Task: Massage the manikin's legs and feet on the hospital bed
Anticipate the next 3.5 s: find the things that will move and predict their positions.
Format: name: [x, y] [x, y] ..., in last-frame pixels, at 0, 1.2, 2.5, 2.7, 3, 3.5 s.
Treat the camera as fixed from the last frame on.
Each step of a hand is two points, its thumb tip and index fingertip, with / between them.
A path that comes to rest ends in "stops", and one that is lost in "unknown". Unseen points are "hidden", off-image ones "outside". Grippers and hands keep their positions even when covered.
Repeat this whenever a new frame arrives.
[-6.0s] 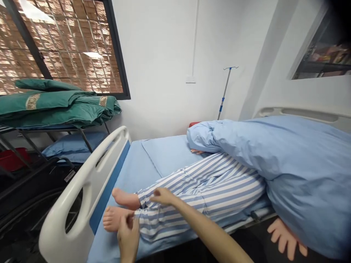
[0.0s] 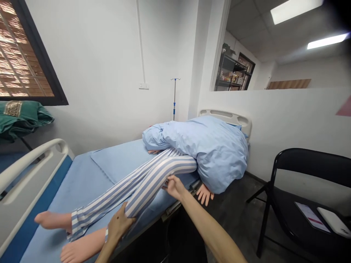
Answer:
manikin's left leg in striped pajamas: [151, 183] [147, 191] [151, 190] [161, 173] [165, 169] [139, 192]
left hand: [132, 216]/[128, 202] [115, 225]/[117, 204] [118, 227]/[119, 205] [144, 203]/[139, 189] [150, 197]/[145, 183] [95, 225]/[104, 202]
right hand: [169, 179]/[167, 175] [168, 185]/[166, 183] [170, 185]/[168, 183] [181, 167]/[179, 164] [184, 163]/[181, 161] [153, 191]/[151, 188]

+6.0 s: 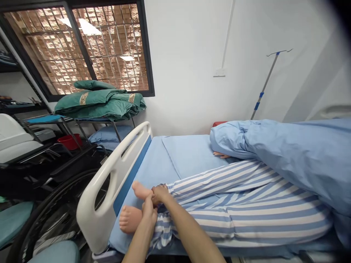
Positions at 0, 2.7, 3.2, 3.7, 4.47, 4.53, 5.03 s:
left hand: [161, 198]/[162, 194] [158, 188]/[160, 190] [159, 187]/[162, 191] [148, 185]/[143, 179] [146, 179]/[145, 181] [146, 179]/[146, 181] [136, 228]/[140, 217]
right hand: [152, 201]/[154, 191] [161, 196]/[157, 191] [159, 195]/[158, 191] [154, 200]/[156, 189] [150, 199]/[153, 188] [150, 198]/[153, 188] [134, 236]/[133, 214]

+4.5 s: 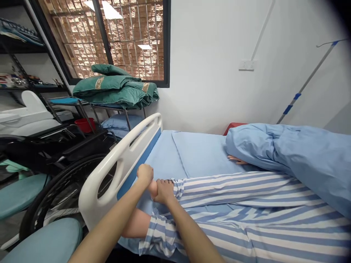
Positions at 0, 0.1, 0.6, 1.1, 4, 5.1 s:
manikin's left leg in striped pajamas: [236, 240] [236, 240] [231, 242] hidden [254, 259] [220, 231]
left hand: [151, 173]/[151, 176] [151, 174]/[151, 176] [136, 229]/[141, 217] [149, 238]/[146, 237] [144, 203]/[146, 204] unknown
right hand: [153, 196]/[158, 185] [153, 195]/[158, 185] [132, 238]/[134, 212] unknown

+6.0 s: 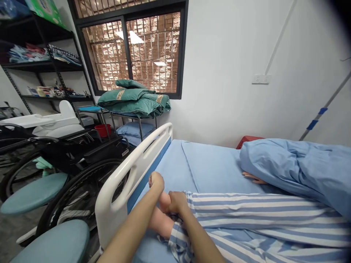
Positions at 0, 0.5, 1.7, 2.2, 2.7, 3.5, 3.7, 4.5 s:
manikin's right leg in striped pajamas: [239, 209] [239, 213] [247, 219] [247, 219] [247, 219] [238, 212] [236, 210] [235, 210]
manikin's left leg in striped pajamas: [241, 252] [241, 252] outside outside outside outside stops
left hand: [159, 185]/[157, 186] [156, 187]/[156, 181] [145, 204]/[144, 196] [151, 195]/[148, 199] [156, 197]/[153, 198] unknown
right hand: [167, 213]/[171, 198] [167, 214]/[170, 199] [160, 240]/[165, 217] [161, 237]/[166, 217] [159, 239]/[166, 217] [165, 204]/[168, 193] [164, 212]/[169, 195] [166, 213]/[169, 194]

